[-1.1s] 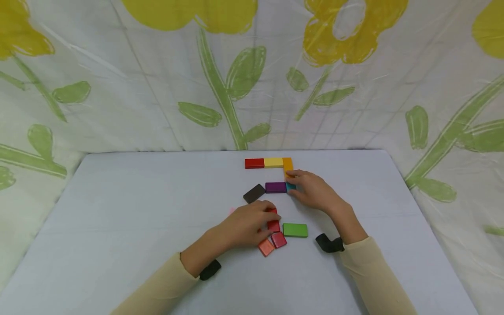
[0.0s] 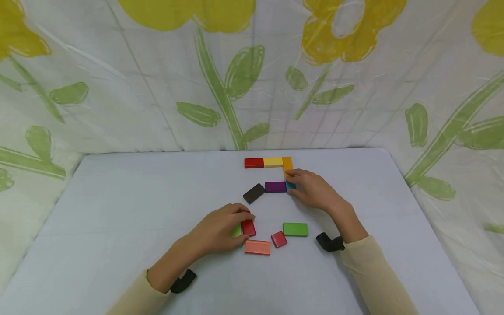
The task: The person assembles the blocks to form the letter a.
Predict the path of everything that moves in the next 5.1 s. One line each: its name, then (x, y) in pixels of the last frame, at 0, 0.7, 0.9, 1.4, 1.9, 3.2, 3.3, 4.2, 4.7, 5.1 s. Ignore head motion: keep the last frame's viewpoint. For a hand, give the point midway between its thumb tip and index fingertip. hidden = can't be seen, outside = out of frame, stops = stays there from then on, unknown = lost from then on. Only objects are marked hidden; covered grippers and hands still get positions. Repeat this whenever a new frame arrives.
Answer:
red rectangular block: (248, 225) (244, 214) (245, 214) (247, 214) (248, 215) stops
left hand: (248, 229) (244, 220) (244, 220) (246, 220) (248, 221) (247, 220) (246, 220) (258, 247) (260, 250) (263, 244)

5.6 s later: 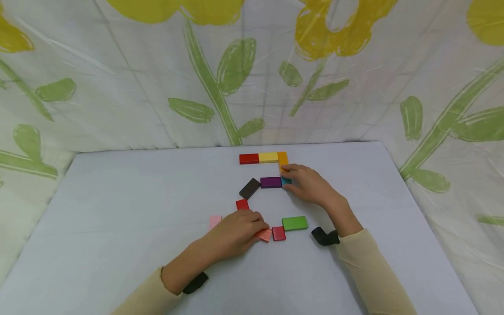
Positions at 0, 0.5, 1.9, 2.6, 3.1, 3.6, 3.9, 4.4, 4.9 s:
left hand: (261, 236) (261, 235) (256, 231) (243, 217) (253, 224) (263, 245) (258, 235) (244, 206) (243, 197)

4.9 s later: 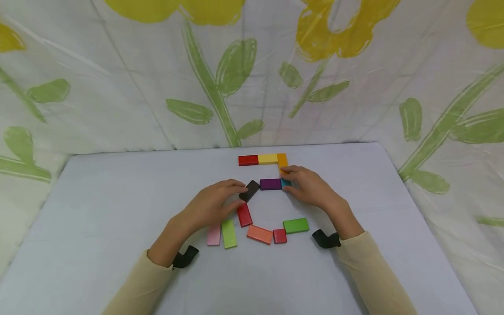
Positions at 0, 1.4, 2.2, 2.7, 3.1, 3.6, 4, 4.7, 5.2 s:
light green rectangular block: (228, 234) (228, 234) (228, 234) (228, 234) (228, 234) (225, 233) (225, 237) (227, 249) (229, 251)

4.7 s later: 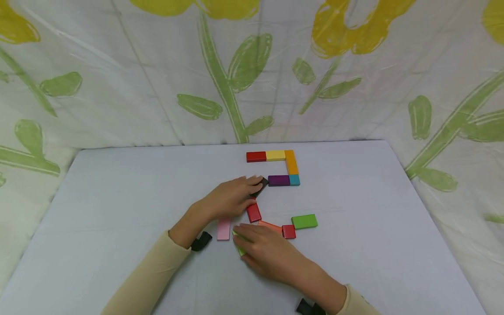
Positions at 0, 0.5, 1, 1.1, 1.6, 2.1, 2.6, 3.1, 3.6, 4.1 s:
light green rectangular block: (239, 244) (241, 246) (242, 247) (242, 246) (244, 247) (245, 245) (268, 216) (289, 198) (297, 195) (297, 195)
right hand: (234, 251) (236, 252) (236, 252) (236, 252) (236, 253) (238, 250) (262, 220) (283, 203) (292, 200) (291, 201)

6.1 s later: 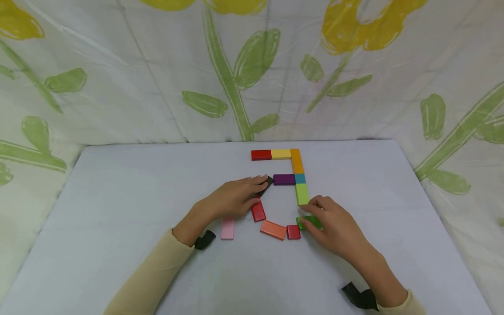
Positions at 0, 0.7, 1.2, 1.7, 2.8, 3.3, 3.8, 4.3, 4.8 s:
right hand: (298, 217) (298, 225) (301, 225) (306, 224) (305, 223) (305, 223) (306, 224) (297, 227) (289, 235)

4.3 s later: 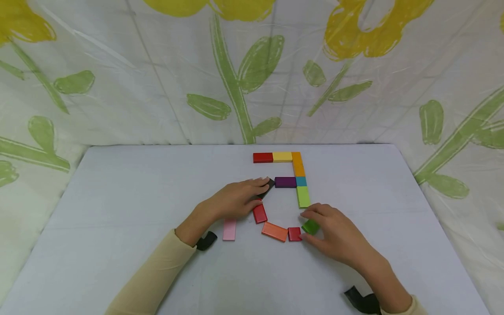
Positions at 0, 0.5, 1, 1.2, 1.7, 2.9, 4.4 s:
small red square block: (295, 234) (295, 234) (298, 224) (300, 216) stops
green rectangular block: (311, 225) (311, 225) (311, 225) (311, 225) (311, 225) (316, 227) (296, 239)
right hand: (298, 228) (290, 236) (294, 227) (295, 221) (298, 218) (308, 225) (293, 244)

